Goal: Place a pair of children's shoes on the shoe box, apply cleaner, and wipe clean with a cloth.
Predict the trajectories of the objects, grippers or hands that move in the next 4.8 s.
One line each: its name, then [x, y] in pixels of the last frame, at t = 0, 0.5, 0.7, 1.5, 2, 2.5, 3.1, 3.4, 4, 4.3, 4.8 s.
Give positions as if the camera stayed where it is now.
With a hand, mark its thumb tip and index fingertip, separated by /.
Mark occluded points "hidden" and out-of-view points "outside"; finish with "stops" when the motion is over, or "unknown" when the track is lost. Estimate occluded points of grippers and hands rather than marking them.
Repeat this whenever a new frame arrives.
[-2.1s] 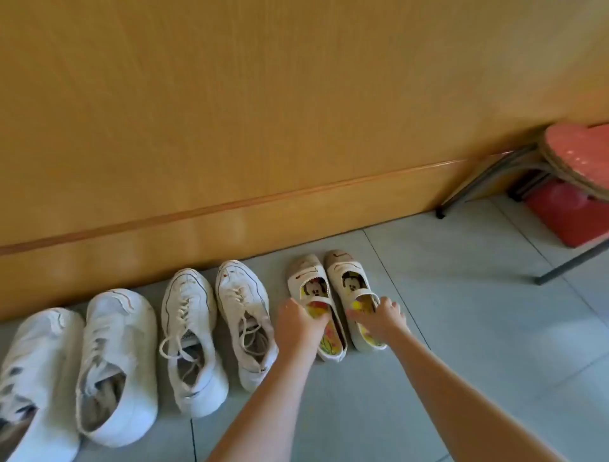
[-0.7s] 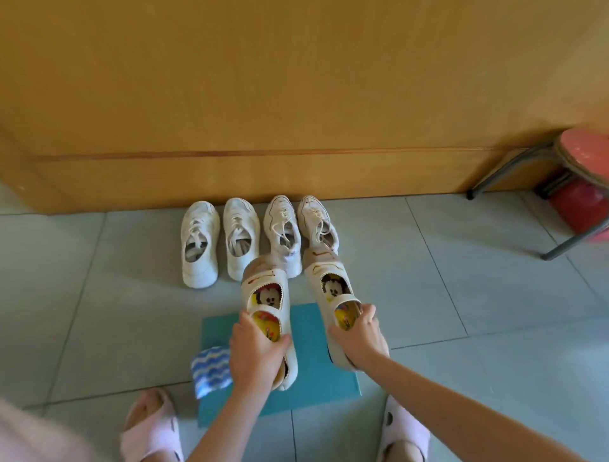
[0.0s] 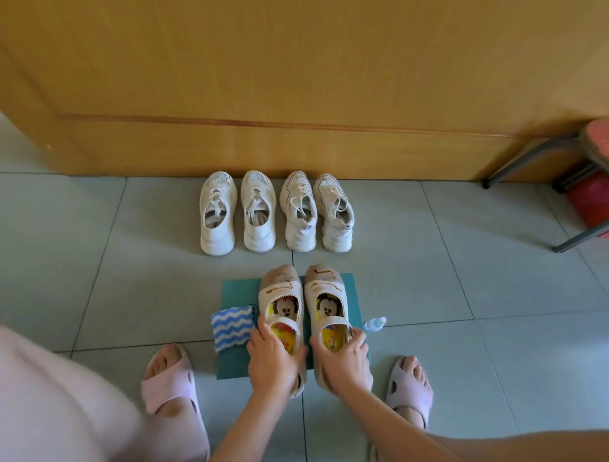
blue and white wavy cloth: [233, 327] [233, 327] [233, 327] [238, 318] [239, 320] [238, 313] [239, 311] [239, 311] [234, 308] [231, 306] [230, 304]
small clear spray bottle: [375, 325] [375, 325] [375, 325] [353, 259] [342, 274] [341, 268] [340, 259] [329, 258] [303, 256] [290, 254] [301, 256]
left hand: [308, 339]/[258, 315] [263, 305]/[258, 296] [244, 308]/[241, 295] [235, 316]/[219, 306] [228, 315]/[222, 314] [228, 310]/[222, 308] [232, 308]/[226, 306] [232, 308]/[226, 306] [229, 307]/[224, 304] [228, 304]/[223, 302] [226, 300]/[223, 298]
right hand: [318, 332]/[353, 328] [373, 326]/[393, 312] [370, 330]/[384, 315] [346, 250]/[342, 251] [325, 255]/[332, 278] [331, 247]/[339, 266] [334, 254]/[340, 269] [328, 249]/[334, 256] [291, 250]/[298, 263] [280, 249]/[291, 258] [294, 253]/[299, 262]

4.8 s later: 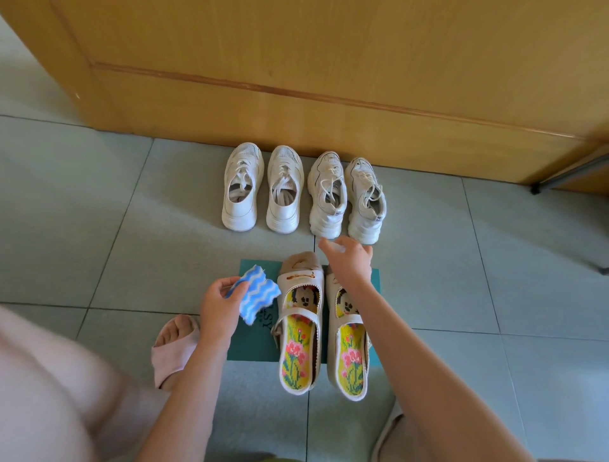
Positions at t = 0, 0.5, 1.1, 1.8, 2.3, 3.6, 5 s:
blue and white wavy cloth: [256, 293] [275, 274] [311, 276] [343, 266] [339, 272] [354, 279] [346, 264]
small clear spray bottle: [337, 249] [425, 279] [423, 308] stops
left hand: [245, 281]/[242, 279] [264, 260]/[259, 257] [299, 262]/[297, 258] [336, 273]/[318, 249] [329, 266]/[325, 258] [358, 310]/[336, 297] [351, 309]/[337, 290]
right hand: [323, 241]/[326, 252] [404, 273]/[406, 274] [423, 328]/[430, 299] [350, 260]/[354, 247] [340, 264]/[340, 262] [355, 282]/[351, 275] [352, 261]/[345, 255]

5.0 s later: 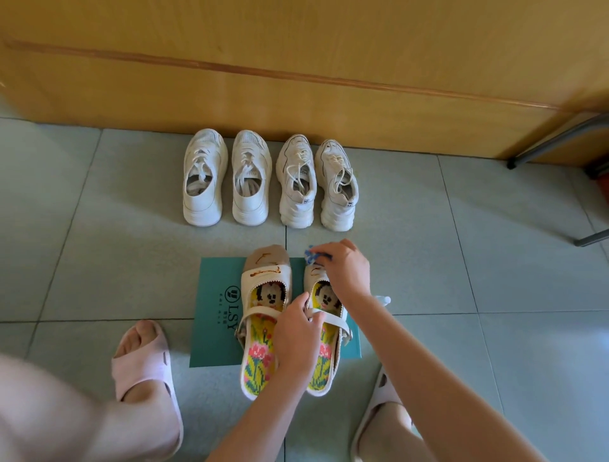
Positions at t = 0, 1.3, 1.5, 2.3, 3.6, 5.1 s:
blue and white wavy cloth: [313, 256] [322, 253] [335, 244] [309, 285] [312, 259] [380, 316]
right hand: [319, 252]/[312, 246] [324, 252]/[318, 245] [334, 241]/[333, 235] [312, 276]/[305, 275] [315, 254]/[308, 251] [384, 317]/[387, 307]

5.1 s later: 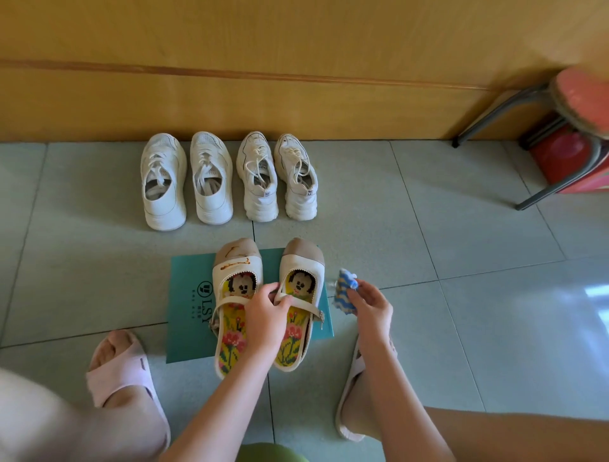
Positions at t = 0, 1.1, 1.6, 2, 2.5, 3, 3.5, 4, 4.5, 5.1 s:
cream strap shoe with cartoon insole: [299, 304] [298, 305] [298, 304] [299, 305] [297, 304] [298, 304] [296, 316] [296, 300] [304, 304] [305, 305]
blue and white wavy cloth: [345, 291] [324, 257] [327, 286] [350, 286] [316, 330] [305, 377] [324, 278] [256, 252] [300, 227] [299, 261]
left hand: [290, 290]/[278, 277] [291, 292]/[280, 288] [289, 292]/[280, 286] [287, 293]/[279, 287] [281, 295]/[274, 289] [284, 295]/[278, 292] [295, 272]/[301, 275] [260, 245]/[258, 246] [300, 223]/[298, 213] [301, 258]/[297, 252]
right hand: [349, 291]/[351, 282] [332, 257]/[328, 239] [320, 288]/[325, 276] [343, 284]/[349, 274] [310, 331]/[320, 315] [294, 376]/[292, 365] [309, 291]/[329, 267] [268, 297]/[323, 275] [291, 302]/[328, 275] [292, 303]/[325, 276]

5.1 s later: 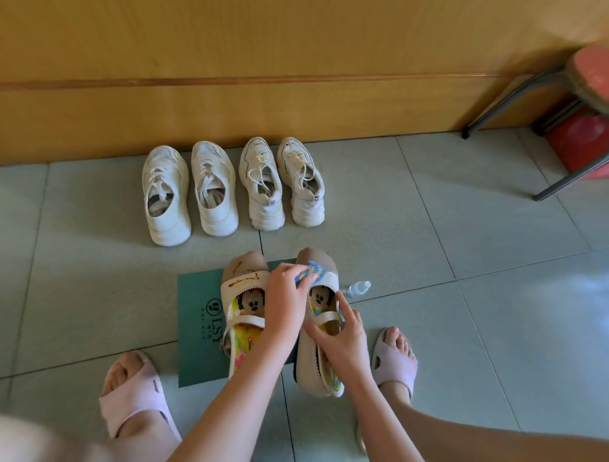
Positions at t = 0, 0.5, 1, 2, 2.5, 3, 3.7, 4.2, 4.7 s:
cream strap shoe with cartoon insole: [319, 319] [320, 320] [322, 321] [322, 318] [325, 322] [323, 319] [318, 320] [313, 319] [301, 320]
blue and white wavy cloth: [310, 273] [317, 244] [326, 275] [305, 263] [315, 314] [314, 360] [311, 419] [271, 366] [252, 305]
left hand: [312, 270]/[307, 263] [313, 237]/[311, 228] [327, 272]/[324, 264] [305, 264]/[300, 260] [313, 308]/[309, 302] [315, 351]/[310, 345] [309, 405]/[304, 394] [270, 356]/[269, 361] [242, 295]/[243, 297]
right hand: [305, 319]/[338, 287] [307, 320]/[339, 288] [306, 316]/[337, 288] [308, 321]/[337, 290] [313, 324]/[334, 293] [315, 325]/[335, 296] [304, 321]/[333, 293] [295, 319]/[332, 290] [246, 302]/[249, 295]

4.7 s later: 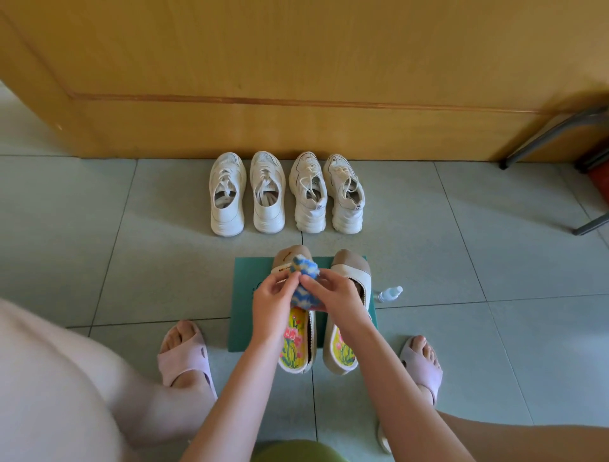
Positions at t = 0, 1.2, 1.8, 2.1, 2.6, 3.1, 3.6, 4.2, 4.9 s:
cream strap shoe with cartoon insole: [297, 316] [279, 307] stops
blue and white wavy cloth: [304, 282] [309, 243] [283, 264] [284, 273] [272, 247] [261, 278] [282, 255] [285, 251] [291, 258]
left hand: [298, 272]/[300, 273] [267, 290]/[262, 289] [267, 290]/[265, 297] stops
right hand: [301, 278]/[301, 275] [309, 239]/[311, 230] [288, 262]/[282, 256] [286, 270]/[280, 266] [277, 242]/[274, 238] [268, 266]/[264, 270] [287, 250]/[286, 250] [288, 238]/[288, 230] [292, 263]/[289, 250]

